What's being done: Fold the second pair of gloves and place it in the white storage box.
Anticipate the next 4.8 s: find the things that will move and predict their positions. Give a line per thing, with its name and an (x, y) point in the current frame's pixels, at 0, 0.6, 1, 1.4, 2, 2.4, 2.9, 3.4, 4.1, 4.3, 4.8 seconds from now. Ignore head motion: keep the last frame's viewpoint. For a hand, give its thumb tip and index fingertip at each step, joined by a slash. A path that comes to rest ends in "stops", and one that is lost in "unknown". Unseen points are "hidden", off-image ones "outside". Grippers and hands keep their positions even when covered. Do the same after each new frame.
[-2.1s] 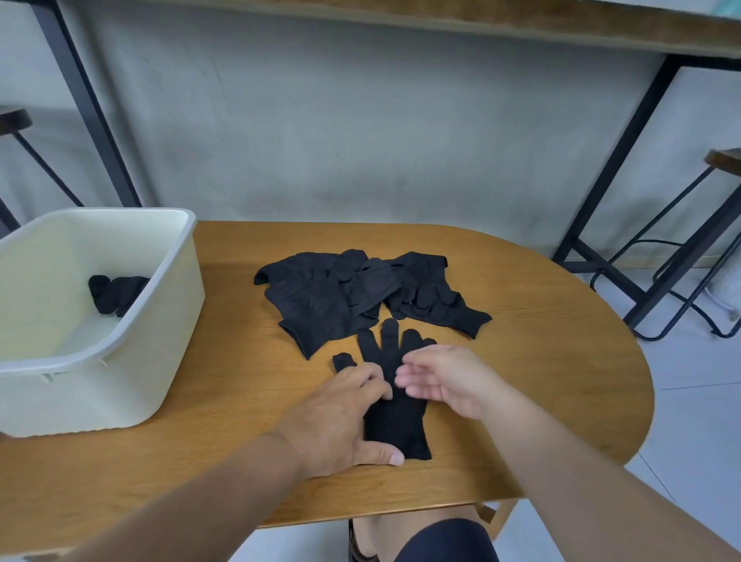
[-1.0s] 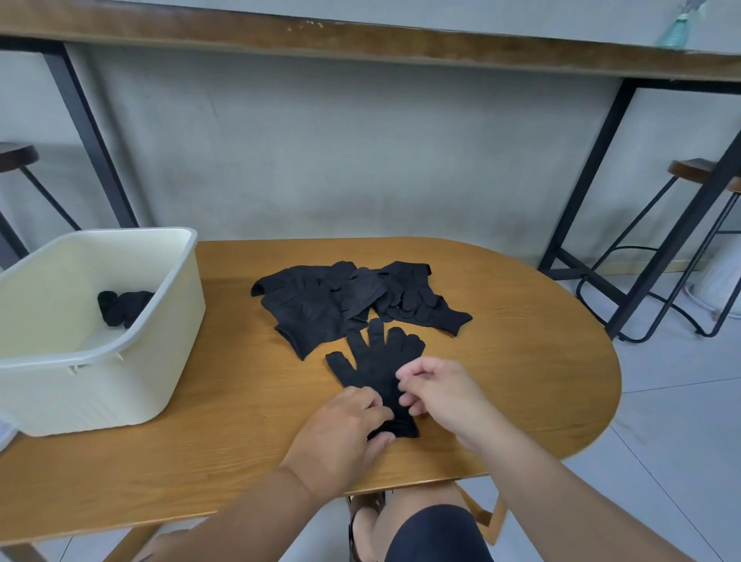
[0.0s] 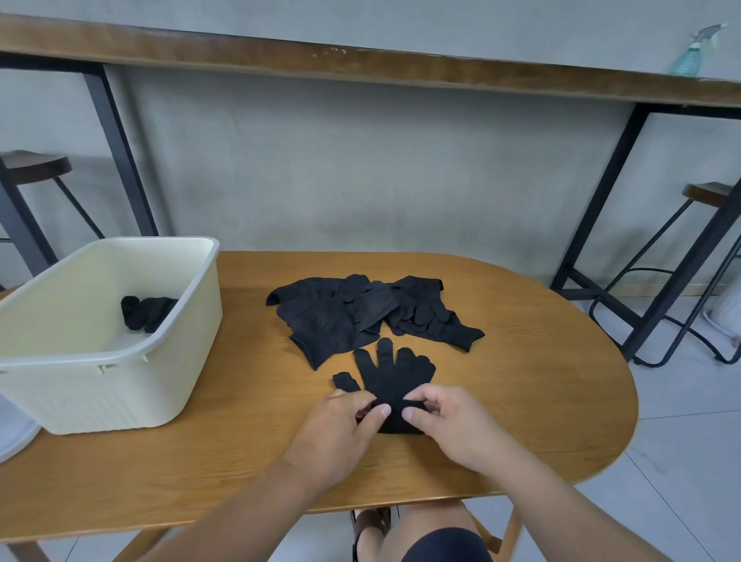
pair of black gloves: (393, 392) (389, 389) (387, 383) (391, 387) (387, 387) (389, 388) (386, 381) (383, 379) (338, 315) (189, 216) (133, 315)
left hand: (387, 403)/(384, 407) (382, 396)/(370, 387) (387, 400)/(392, 393) (389, 400)/(393, 393) (381, 380)/(379, 378) (393, 405)/(390, 375) (375, 363)/(371, 352) (379, 372)/(379, 378) (329, 312)/(332, 304) (197, 226)/(209, 222) (132, 308)/(132, 308)
right hand: (402, 410)/(397, 407) (392, 393)/(409, 386) (397, 401)/(384, 396) (403, 410)/(388, 401) (397, 386)/(397, 388) (397, 406)/(387, 376) (397, 368)/(395, 360) (390, 362)/(384, 370) (336, 331)/(332, 324) (212, 238)/(229, 252) (144, 311)/(156, 309)

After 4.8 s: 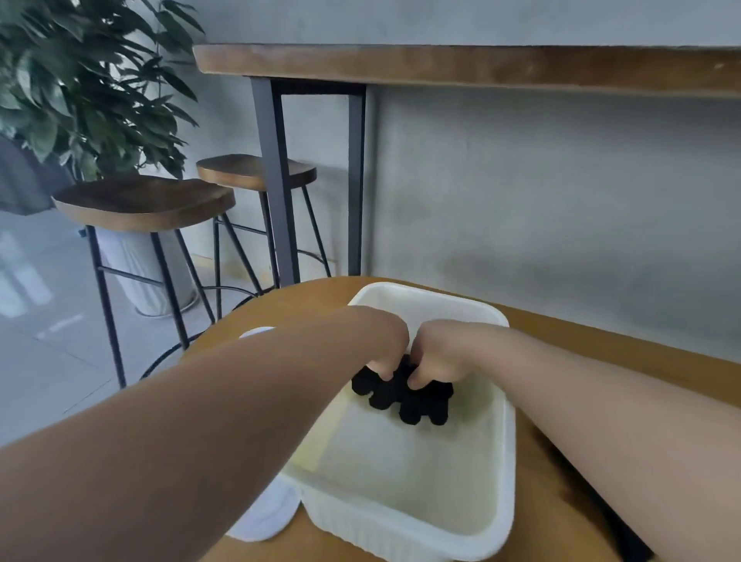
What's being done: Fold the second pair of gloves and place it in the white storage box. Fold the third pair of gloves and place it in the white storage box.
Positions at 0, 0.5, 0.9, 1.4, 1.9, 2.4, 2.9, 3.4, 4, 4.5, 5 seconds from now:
pair of black gloves: (403, 393) (405, 407) (409, 403) (421, 408) stops
black knit glove: (651, 492) (651, 492) (651, 492) (651, 492) (651, 492) (690, 480) outside outside outside stops
left hand: (391, 372)/(384, 364) (393, 365)/(393, 364) (387, 370)/(389, 374) (556, 300)/(541, 309) (597, 522)/(641, 495) (730, 465)/(732, 469) outside outside (697, 556)/(671, 537) (700, 501)/(690, 498) outside
right hand: (407, 383)/(412, 378) (419, 390)/(428, 394) (424, 381)/(432, 397) (623, 313)/(629, 344) (692, 555)/(686, 528) outside outside outside outside outside outside

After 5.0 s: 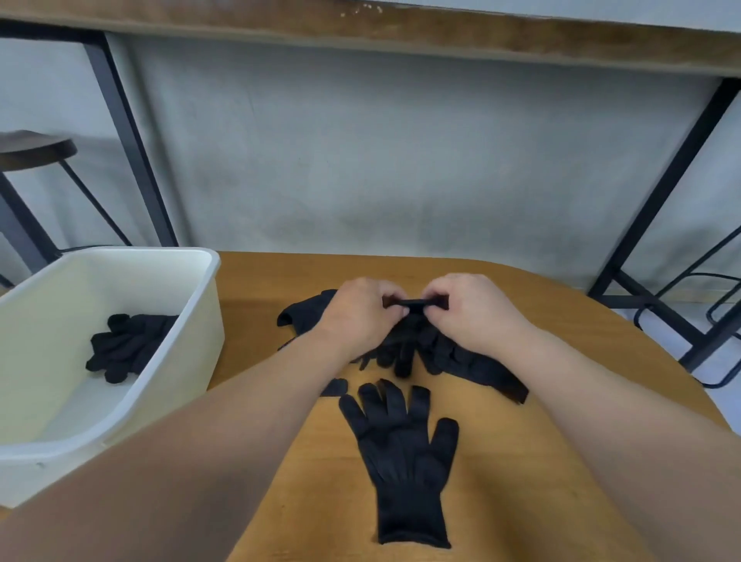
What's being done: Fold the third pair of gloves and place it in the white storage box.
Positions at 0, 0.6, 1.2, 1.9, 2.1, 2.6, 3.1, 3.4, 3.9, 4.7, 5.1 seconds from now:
black knit glove: (411, 327) (426, 339) (420, 381) (402, 453) (405, 456) (401, 464) (403, 475) (405, 471) (401, 466) stops
left hand: (404, 303)/(412, 303) (439, 274)/(436, 273) (391, 412)/(410, 411) (400, 517)/(410, 503) (398, 514)/(406, 502) (401, 542)/(406, 525) (341, 438)/(353, 436) (369, 419)/(353, 405) (352, 399)/(345, 400) (388, 414)/(389, 405) (397, 379)/(384, 381)
right hand: (426, 303)/(418, 305) (443, 290)/(452, 287) (443, 415)/(428, 413) (426, 519)/(414, 510) (420, 517)/(404, 497) (422, 524)/(407, 505) (424, 531)/(398, 503) outside/(401, 513) (406, 521)/(408, 529) (403, 527)/(418, 538) (407, 521)/(415, 529)

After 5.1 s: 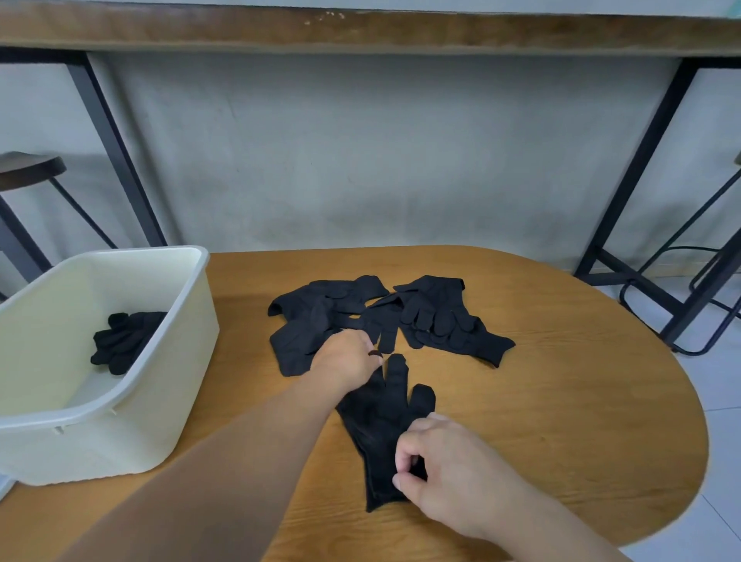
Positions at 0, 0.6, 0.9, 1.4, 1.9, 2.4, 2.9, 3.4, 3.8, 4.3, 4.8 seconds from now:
left hand: (380, 354)/(369, 357) (393, 402)/(383, 399) (406, 440)/(389, 388) (416, 480)/(388, 390) (410, 500)/(408, 458) (403, 487)/(401, 476) (402, 491)/(412, 471) (384, 494)/(408, 472) (391, 488)/(395, 480) (378, 439)/(380, 439) (381, 426)/(374, 424)
right hand: (388, 467)/(395, 474) (404, 356)/(413, 364) (425, 364)/(415, 370) (378, 347)/(393, 368) (378, 355)/(376, 362) (384, 340)/(389, 348) (411, 392)/(408, 400) (389, 446)/(385, 454) (401, 482)/(381, 462) (397, 451)/(393, 448) (398, 434)/(411, 428)

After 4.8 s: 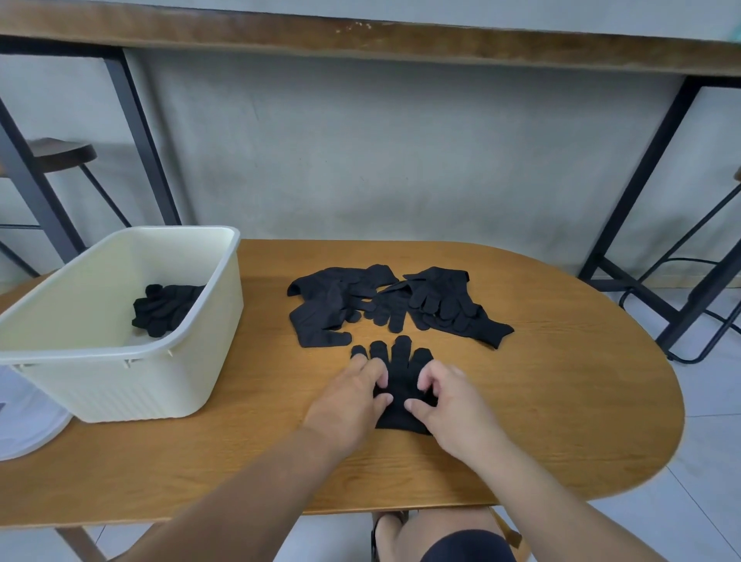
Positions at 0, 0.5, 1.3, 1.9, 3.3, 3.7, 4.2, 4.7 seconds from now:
black knit glove: (399, 395) (396, 392) (392, 395) (390, 398) (194, 221) (158, 321) (173, 340) (159, 327)
black knit glove: (399, 392) (396, 388) (392, 393) (391, 397) (197, 220) (161, 321) (176, 340) (162, 326)
left hand: (392, 389)/(386, 386) (398, 418)/(400, 394) (383, 382)/(381, 374) (382, 388)/(385, 379) (164, 203)/(180, 202) (140, 310)/(153, 303) (154, 325)/(162, 318) (135, 297)/(135, 299)
right hand: (406, 395)/(419, 390) (400, 422)/(390, 391) (397, 389)/(404, 383) (402, 399)/(390, 391) (196, 218)/(197, 225) (159, 314)/(164, 308) (178, 330)/(186, 321) (167, 289)/(181, 291)

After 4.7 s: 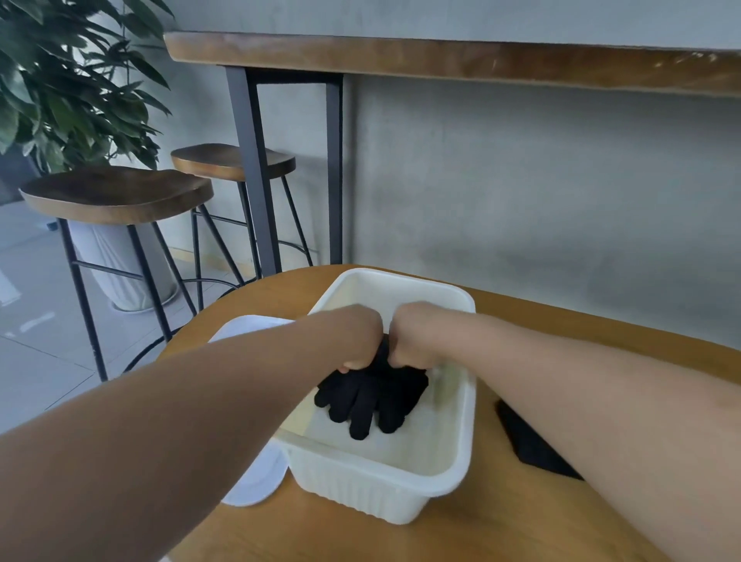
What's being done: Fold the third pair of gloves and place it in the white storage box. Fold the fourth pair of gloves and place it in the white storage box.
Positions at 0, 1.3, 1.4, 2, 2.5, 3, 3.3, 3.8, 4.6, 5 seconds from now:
black knit glove: hidden (540, 415) (544, 413) (583, 419) (655, 479) (695, 465) (610, 541) (607, 551) (598, 558) (598, 558)
black knit glove: (559, 376) (559, 376) (559, 376) (559, 376) (559, 376) (559, 376) (559, 376) (559, 376) (532, 380) (555, 377)
left hand: (356, 353)/(354, 353) (536, 432)/(543, 438) (537, 424)/(550, 431) (577, 419)/(591, 417) (697, 467)/(694, 422) outside outside outside (507, 352)/(506, 376) (555, 351)/(546, 359)
right hand: (393, 356)/(403, 360) (604, 453)/(578, 442) (616, 444)/(587, 438) (667, 514)/(651, 437) outside/(738, 474) outside outside outside (564, 373)/(552, 372) (576, 350)/(564, 337)

